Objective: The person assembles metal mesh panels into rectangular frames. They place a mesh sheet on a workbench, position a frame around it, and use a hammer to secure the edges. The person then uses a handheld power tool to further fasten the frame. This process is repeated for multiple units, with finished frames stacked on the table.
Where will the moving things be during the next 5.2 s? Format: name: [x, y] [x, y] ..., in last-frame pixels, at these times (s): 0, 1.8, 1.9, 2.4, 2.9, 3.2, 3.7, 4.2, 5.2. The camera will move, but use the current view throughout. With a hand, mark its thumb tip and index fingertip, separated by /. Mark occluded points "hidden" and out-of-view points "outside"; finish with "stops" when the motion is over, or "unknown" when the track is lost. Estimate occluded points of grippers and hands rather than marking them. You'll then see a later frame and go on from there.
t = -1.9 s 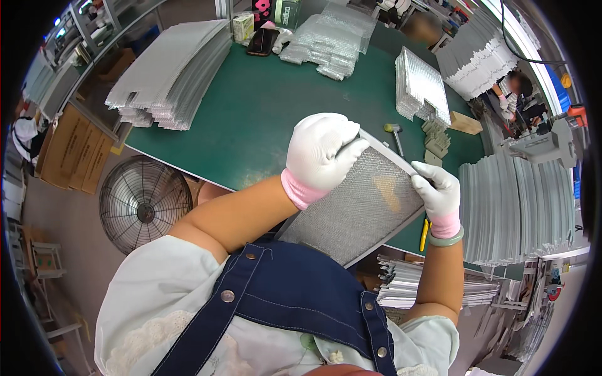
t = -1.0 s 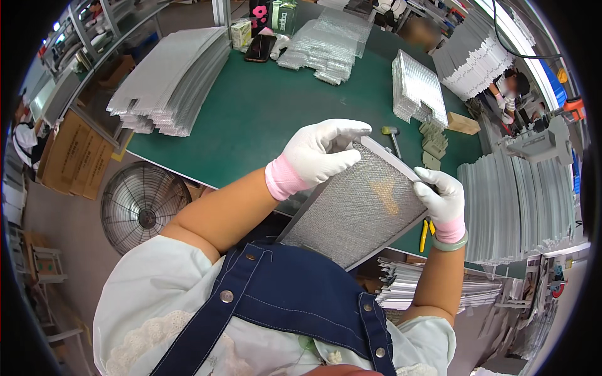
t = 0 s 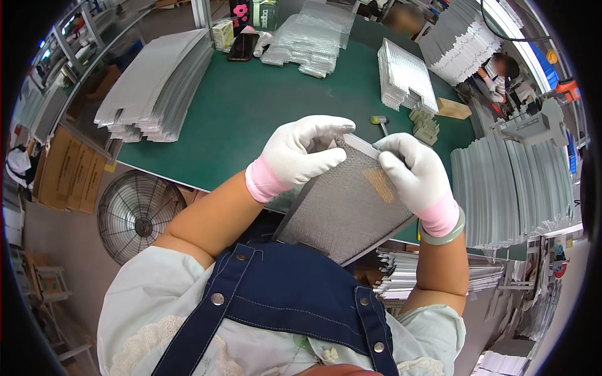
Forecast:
framed metal mesh panel: [346, 203] [305, 186] [304, 186] [304, 187] [302, 185] [304, 179] [324, 174] [459, 120] [310, 101]
yellow plastic scraper: [378, 183] [309, 123] [308, 123] [305, 122] [287, 114] [328, 134] [375, 173] stops
hammer: [384, 128] [384, 128] [384, 128] [384, 128] [384, 128] [384, 128] [384, 128] [384, 128] [398, 136]
left hand: [339, 159]/[347, 126] [288, 116]/[277, 102] [289, 116]/[278, 102] [288, 116]/[277, 104] [288, 121]/[278, 104] [280, 118]/[273, 102] [315, 96]/[309, 71] [441, 100]/[460, 67] [367, 192]/[366, 160]
right hand: [380, 160]/[378, 150] [313, 139]/[313, 130] [312, 140]/[313, 128] [310, 134]/[313, 128] [294, 128]/[296, 123] [335, 150]/[335, 133] [358, 102]/[368, 83] [472, 100]/[468, 85] [397, 155]/[403, 151]

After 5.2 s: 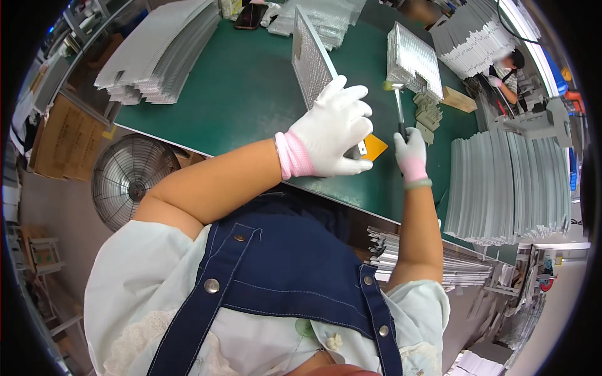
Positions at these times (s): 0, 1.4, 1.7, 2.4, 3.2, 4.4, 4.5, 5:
framed metal mesh panel: [315, 68] [353, 70] [357, 72] [362, 80] [360, 78] [360, 77] [364, 76] [274, 147]
hammer: [401, 118] [410, 162] [412, 183] stops
orange power screwdriver with gray feeder: [546, 122] [546, 122] [554, 129] [523, 124] [528, 135] [514, 108] [512, 109] [511, 122]
left hand: [363, 165]/[366, 131] [381, 172]/[380, 146] [382, 172]/[382, 150] [411, 173]/[397, 153] [411, 173]/[401, 152] [407, 170]/[410, 146] [403, 169]/[418, 147] [308, 103]/[300, 83]
right hand: [398, 137]/[405, 134] [406, 173]/[407, 167] [557, 129]/[561, 125] [547, 110]/[555, 97] [542, 124]/[556, 112] [533, 106]/[521, 88] [534, 108]/[528, 90] [551, 114]/[542, 107]

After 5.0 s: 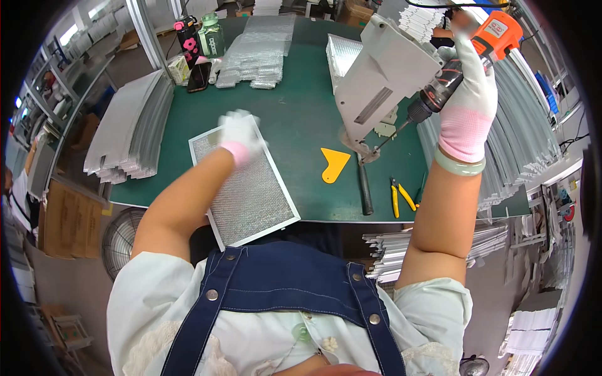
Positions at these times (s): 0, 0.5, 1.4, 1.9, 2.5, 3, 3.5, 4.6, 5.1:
framed metal mesh panel: [246, 191] [280, 160] [359, 229] [341, 209] [340, 209] [342, 209] [341, 209] [279, 101] [461, 89]
orange power screwdriver with gray feeder: [409, 80] [431, 96] [378, 126] [414, 113] [415, 105] [402, 100] [395, 101] [450, 45] [462, 50]
left hand: [263, 143]/[251, 127] [265, 106]/[253, 85] [313, 225]/[316, 217] [326, 186]/[323, 175] [324, 185]/[326, 172] [332, 193]/[325, 181] [333, 190]/[330, 177] [157, 160]/[154, 129] [352, 226]/[385, 190]
right hand: [466, 43]/[456, 42] [473, 66]/[476, 69] [432, 76]/[432, 74] [516, 45]/[503, 29] [511, 46]/[488, 21] [451, 47]/[416, 30] [433, 40]/[405, 29] [459, 36]/[477, 33] [535, 190]/[543, 169]

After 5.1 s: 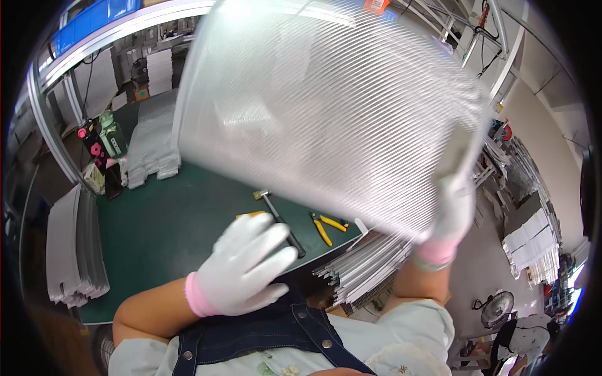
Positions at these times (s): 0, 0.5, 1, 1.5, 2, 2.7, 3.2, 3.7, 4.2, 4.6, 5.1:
orange power screwdriver with gray feeder: [327, 79] [346, 85] stops
fine silver notched mesh sheet: [62, 240] [62, 240] [66, 243] [61, 242] [192, 236] [201, 239] stops
coarse see-through notched mesh sheet: [153, 139] [153, 139] [153, 139] [153, 139] [153, 139] [158, 142] [150, 96] [160, 192] [168, 218] [178, 238] [188, 243]
left hand: [275, 287]/[285, 250] [176, 248]/[168, 215] [58, 290]/[47, 285] [55, 283]/[49, 283] [184, 285]/[168, 281] [151, 163]/[143, 160] [123, 149]/[129, 148] [127, 200]/[135, 202] [134, 233]/[144, 233] [145, 237]/[151, 237] [159, 237]/[157, 237]
right hand: [442, 170]/[446, 143] [464, 81]/[469, 87] [358, 165]/[372, 148] [252, 266]/[247, 248] [228, 255]/[222, 242] [184, 127]/[191, 128] [196, 97]/[195, 96] [225, 196]/[227, 188] [210, 205]/[216, 196] [213, 226]/[221, 216] [221, 242]/[233, 226]

